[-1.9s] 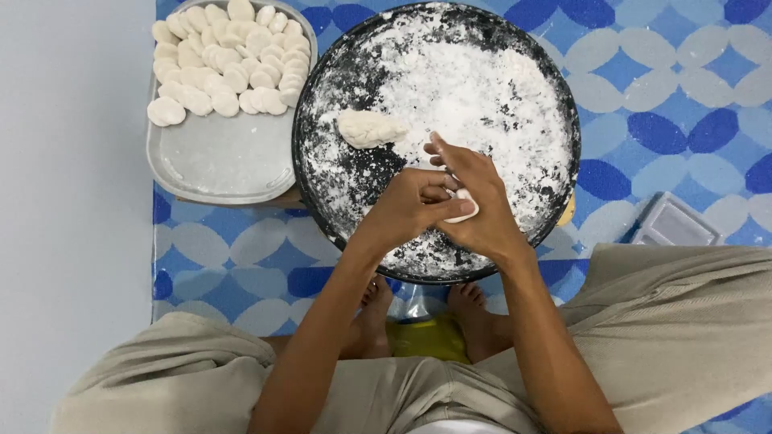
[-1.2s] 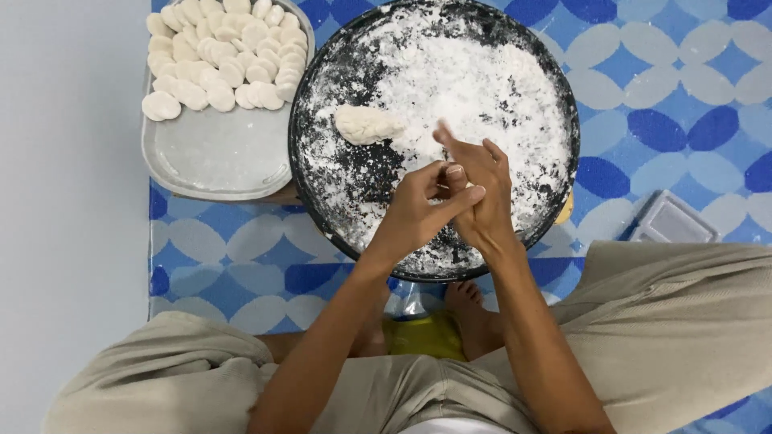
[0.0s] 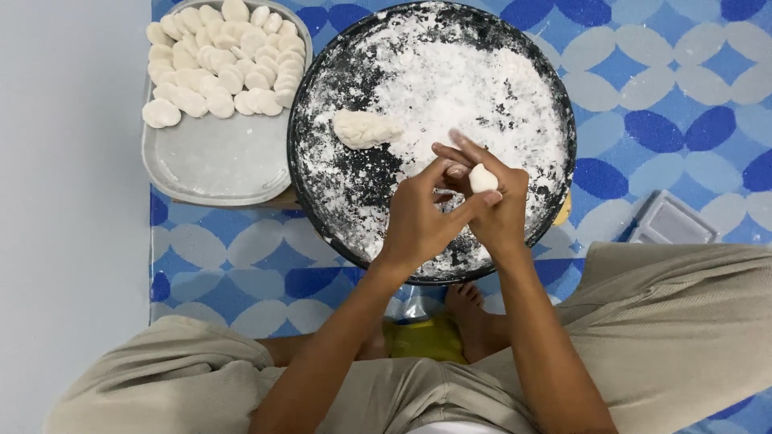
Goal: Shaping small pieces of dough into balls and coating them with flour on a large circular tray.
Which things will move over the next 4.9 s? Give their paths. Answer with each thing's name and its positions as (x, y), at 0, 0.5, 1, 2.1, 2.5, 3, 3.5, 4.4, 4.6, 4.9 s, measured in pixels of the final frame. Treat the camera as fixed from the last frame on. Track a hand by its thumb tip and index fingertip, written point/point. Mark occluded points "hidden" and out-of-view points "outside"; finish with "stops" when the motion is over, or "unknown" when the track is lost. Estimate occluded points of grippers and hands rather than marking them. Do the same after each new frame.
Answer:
small white dough piece: (484, 180) (481, 184) (484, 194) (477, 200) (470, 184) (471, 201) (461, 191) (481, 186) (481, 188) (490, 190)
left hand: (492, 197)/(472, 178) (484, 198)/(485, 199) (485, 208)/(473, 183) (492, 217)/(484, 196) (476, 198)/(471, 198) (475, 214)/(471, 204) (463, 199)/(454, 209) (493, 200)/(482, 197) (488, 202)/(477, 215) (499, 216)/(478, 206)
right hand: (447, 170)/(449, 134) (449, 167)/(450, 143) (445, 187)/(441, 162) (470, 216)/(437, 181) (433, 175)/(456, 122) (438, 188)/(425, 153) (424, 183)/(450, 119) (447, 166)/(472, 121) (443, 173)/(450, 144) (466, 167)/(451, 145)

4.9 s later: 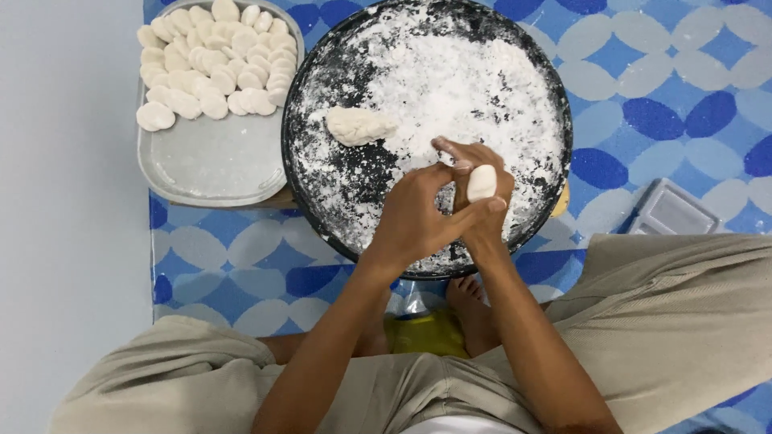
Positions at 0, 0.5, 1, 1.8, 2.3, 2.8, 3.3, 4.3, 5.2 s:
small white dough piece: (481, 184) (468, 189) (490, 199) (460, 197) (452, 200) (455, 194) (454, 193) (478, 198) (449, 162)
left hand: (490, 210)/(470, 201) (474, 194)/(470, 213) (498, 221)/(491, 183) (473, 210)/(477, 204) (454, 215)/(457, 211) (457, 210)/(465, 210) (475, 213)/(448, 182) (492, 217)/(481, 205) (465, 172)/(452, 143)
right hand: (457, 162)/(441, 140) (428, 178)/(454, 106) (457, 183)/(444, 153) (425, 193)/(429, 140) (411, 191)/(418, 158) (407, 191)/(427, 164) (425, 188)/(424, 146) (476, 210)/(444, 151) (434, 191)/(432, 125)

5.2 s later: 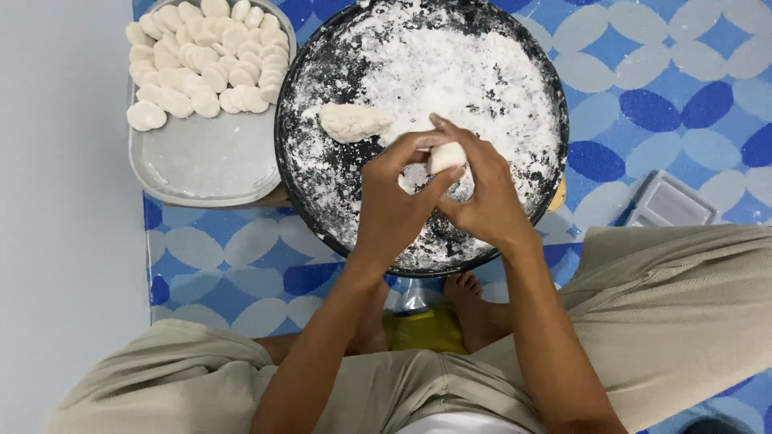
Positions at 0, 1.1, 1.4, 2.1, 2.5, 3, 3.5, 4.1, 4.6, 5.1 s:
small white dough piece: (448, 158) (465, 180) (458, 183) (441, 199) (447, 190) (457, 190) (452, 188) (449, 192) (442, 196) (447, 184)
left hand: (464, 168)/(451, 138) (465, 180)/(467, 185) (455, 189)/(457, 189) (443, 207)/(455, 196) (458, 184)/(453, 204) (445, 177)/(443, 214) (466, 200)/(454, 218) (449, 192)/(431, 229) (444, 181)/(427, 223) (458, 195)/(443, 209)
right hand: (433, 187)/(430, 119) (414, 183)/(421, 123) (410, 196)/(411, 136) (398, 195)/(398, 155) (404, 193)/(407, 145) (409, 202)/(415, 143) (413, 198)/(415, 140) (410, 201)/(407, 147) (399, 194)/(397, 149) (415, 184)/(423, 127)

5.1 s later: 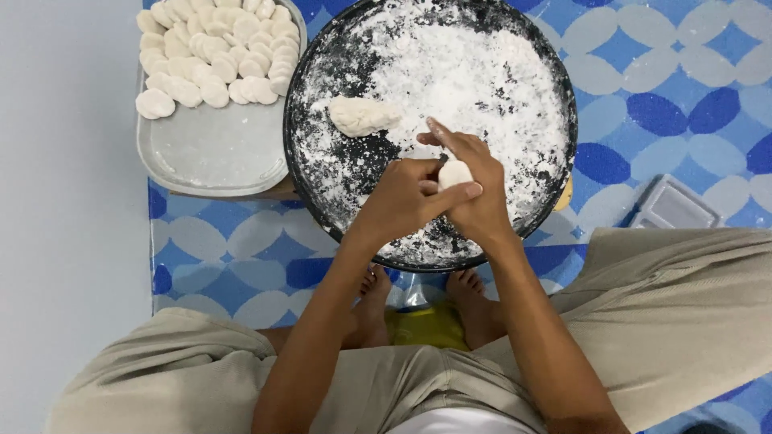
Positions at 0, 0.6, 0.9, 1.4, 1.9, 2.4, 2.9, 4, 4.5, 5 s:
small white dough piece: (455, 178) (438, 193) (443, 182) (455, 181) (463, 180) (458, 175) (447, 175) (435, 180) (421, 114) (419, 135)
left hand: (466, 189)/(450, 204) (448, 196)/(449, 199) (453, 185)/(456, 174) (456, 182)/(441, 212) (465, 182)/(441, 207) (462, 187)/(446, 215) (459, 191)/(446, 209) (431, 173)/(434, 189) (445, 141)/(436, 122) (432, 135)/(426, 156)
right hand: (423, 178)/(433, 121) (413, 221)/(405, 132) (416, 194)/(418, 141) (418, 184)/(424, 134) (425, 181)/(430, 151) (437, 181)/(427, 135) (407, 174)/(430, 117) (396, 175)/(400, 126) (381, 108)/(377, 42) (392, 135)/(424, 15)

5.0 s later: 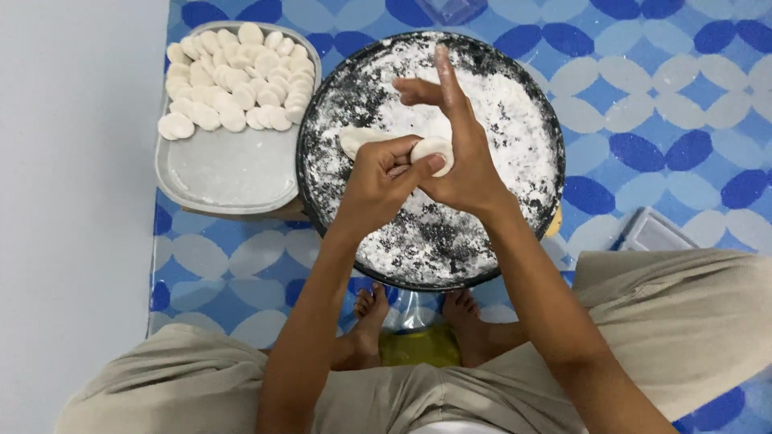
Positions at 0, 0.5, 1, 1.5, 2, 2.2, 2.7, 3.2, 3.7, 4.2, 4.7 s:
small white dough piece: (432, 157) (463, 156) (479, 160) (479, 159) (473, 156) (469, 159) (476, 157) (467, 151) (458, 145) (421, 146) (414, 153)
left hand: (442, 157)/(435, 176) (455, 138)/(424, 179) (496, 152)/(476, 176) (483, 147)/(462, 178) (492, 156)/(488, 149) (485, 158)/(481, 161) (486, 150)/(486, 159) (471, 161)/(479, 155) (460, 153)/(457, 126) (430, 160)/(400, 175) (426, 164)/(422, 175)
right hand: (410, 155)/(441, 60) (417, 144)/(485, 65) (446, 145)/(480, 80) (440, 141)/(509, 66) (440, 144)/(474, 73) (441, 156)/(460, 84) (437, 148)/(456, 93) (431, 152)/(440, 97) (430, 136)/(436, 81) (398, 154)/(423, 65) (377, 159)/(393, 86)

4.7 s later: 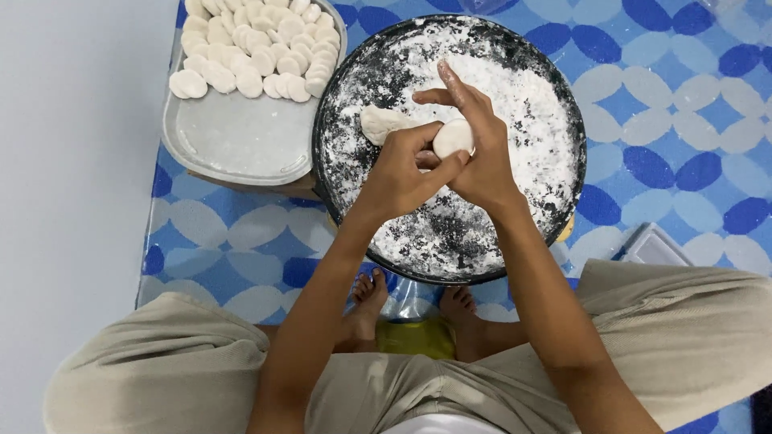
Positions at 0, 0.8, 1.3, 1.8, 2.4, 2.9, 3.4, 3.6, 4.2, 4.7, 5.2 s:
small white dough piece: (454, 141) (510, 150) (540, 156) (532, 147) (530, 139) (492, 145) (464, 136) (464, 138) (482, 131) (502, 130) (506, 132)
left hand: (464, 153)/(457, 165) (508, 147)/(470, 174) (538, 166)/(499, 182) (528, 144)/(524, 116) (523, 141)/(526, 146) (493, 155)/(489, 149) (472, 157)/(473, 132) (469, 154)/(459, 110) (480, 154)/(484, 122) (511, 144)/(506, 111) (532, 143)/(533, 114)
right hand: (411, 142)/(446, 66) (471, 132)/(548, 68) (516, 147)/(594, 62) (489, 144)/(527, 86) (490, 129)/(517, 73) (463, 139)/(474, 73) (435, 140)/(446, 79) (434, 142)/(447, 74) (462, 149)/(470, 76) (479, 139)/(505, 82) (491, 142)/(512, 91)

